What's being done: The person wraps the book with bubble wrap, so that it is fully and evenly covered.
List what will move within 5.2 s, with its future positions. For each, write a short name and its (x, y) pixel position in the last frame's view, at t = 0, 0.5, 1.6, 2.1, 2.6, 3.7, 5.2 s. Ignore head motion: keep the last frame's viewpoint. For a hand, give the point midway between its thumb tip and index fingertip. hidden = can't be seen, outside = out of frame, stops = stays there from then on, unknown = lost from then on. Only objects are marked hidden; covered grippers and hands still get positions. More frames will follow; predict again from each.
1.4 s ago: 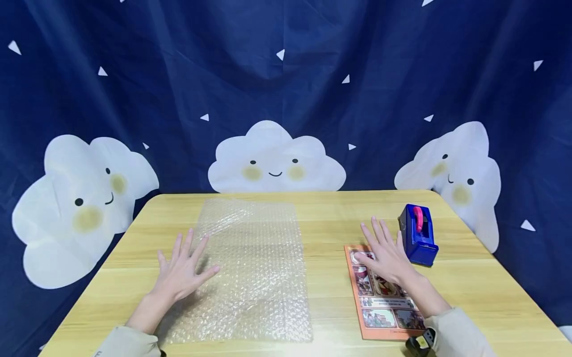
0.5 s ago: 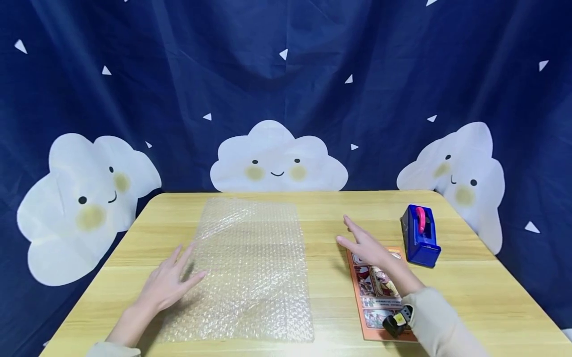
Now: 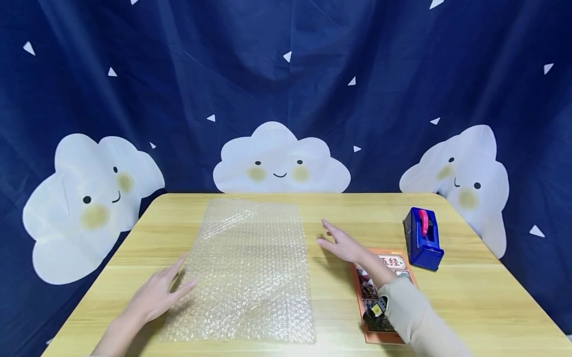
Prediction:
clear bubble wrap sheet: (248, 265) (248, 265) (252, 268) (253, 270) (252, 270) (256, 269) (263, 269)
left hand: (185, 269) (181, 282) (185, 297) (187, 301) (183, 299) (184, 299) (193, 288)
right hand: (319, 229) (310, 228) (300, 235) (299, 238) (300, 239) (306, 244) (320, 255)

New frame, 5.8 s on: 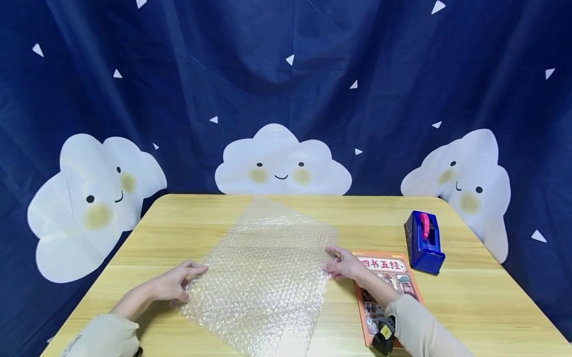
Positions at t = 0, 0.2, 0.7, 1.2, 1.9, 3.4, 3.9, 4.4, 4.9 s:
clear bubble wrap sheet: (265, 271) (267, 270) (268, 271) (272, 272) (278, 273) (275, 267) stops
left hand: (197, 286) (198, 285) (200, 284) (205, 284) (216, 276) (343, 290) (361, 293) (366, 295) (368, 288)
right hand: (324, 259) (325, 261) (328, 262) (334, 261) (345, 256) (398, 279) (416, 286) (423, 289) (423, 295)

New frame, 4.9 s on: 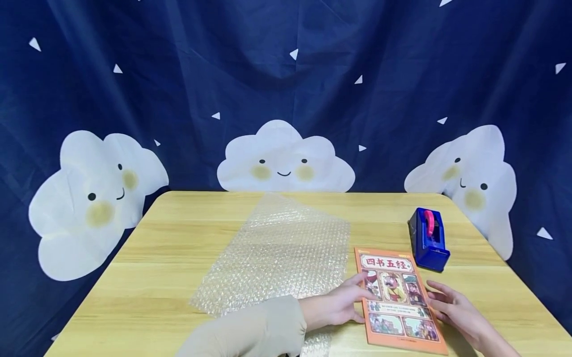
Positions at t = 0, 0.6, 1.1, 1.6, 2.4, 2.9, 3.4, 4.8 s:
orange illustrated book: (397, 296) (399, 296) (396, 292) (395, 279) (378, 275) (354, 266) (337, 261) (293, 249)
left hand: (373, 286) (373, 289) (375, 292) (372, 279) (350, 270) (325, 264) (310, 260) (268, 252)

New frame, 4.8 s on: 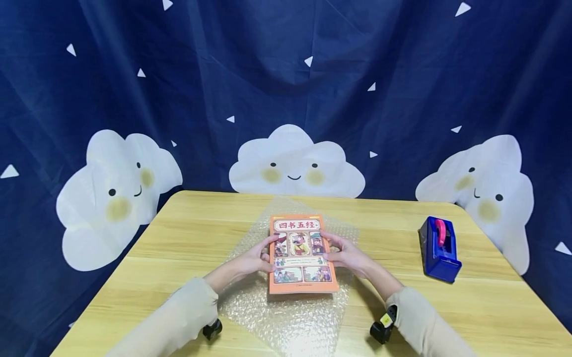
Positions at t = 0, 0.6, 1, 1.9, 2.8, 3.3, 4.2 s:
orange illustrated book: (300, 252) (293, 258) (293, 259) (296, 260) stops
left hand: (276, 254) (269, 259) (269, 261) (273, 262) (274, 264) (273, 265) (274, 274)
right hand: (320, 245) (312, 251) (312, 252) (314, 254) (313, 255) stops

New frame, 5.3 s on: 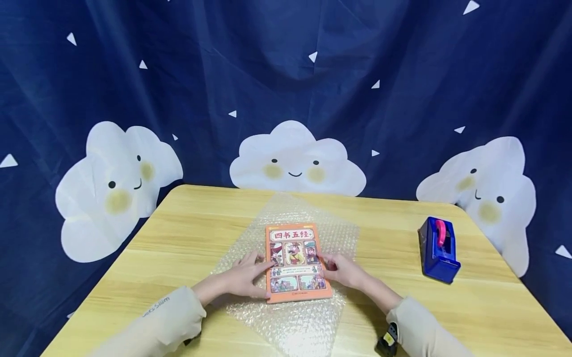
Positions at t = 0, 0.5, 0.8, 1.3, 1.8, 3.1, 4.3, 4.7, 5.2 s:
clear bubble wrap sheet: (290, 273) (290, 273) (290, 273) (290, 273) (288, 271) (289, 261) stops
left hand: (272, 280) (270, 269) stops
right hand: (316, 266) (327, 300) (329, 315) (325, 321) (322, 318) (322, 285) (312, 280) stops

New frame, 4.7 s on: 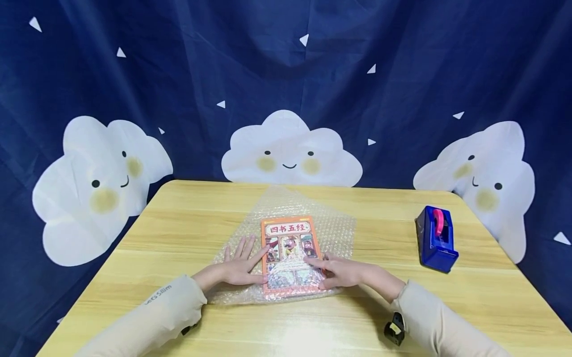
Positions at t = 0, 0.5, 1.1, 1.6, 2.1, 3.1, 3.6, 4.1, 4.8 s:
left hand: (267, 262) (267, 262) (266, 262) (267, 267) (267, 267) (267, 267) (276, 257) (279, 260) unknown
right hand: (310, 275) (308, 273) (307, 270) (307, 273) (309, 271) (307, 270) (306, 271) (307, 248) (312, 197)

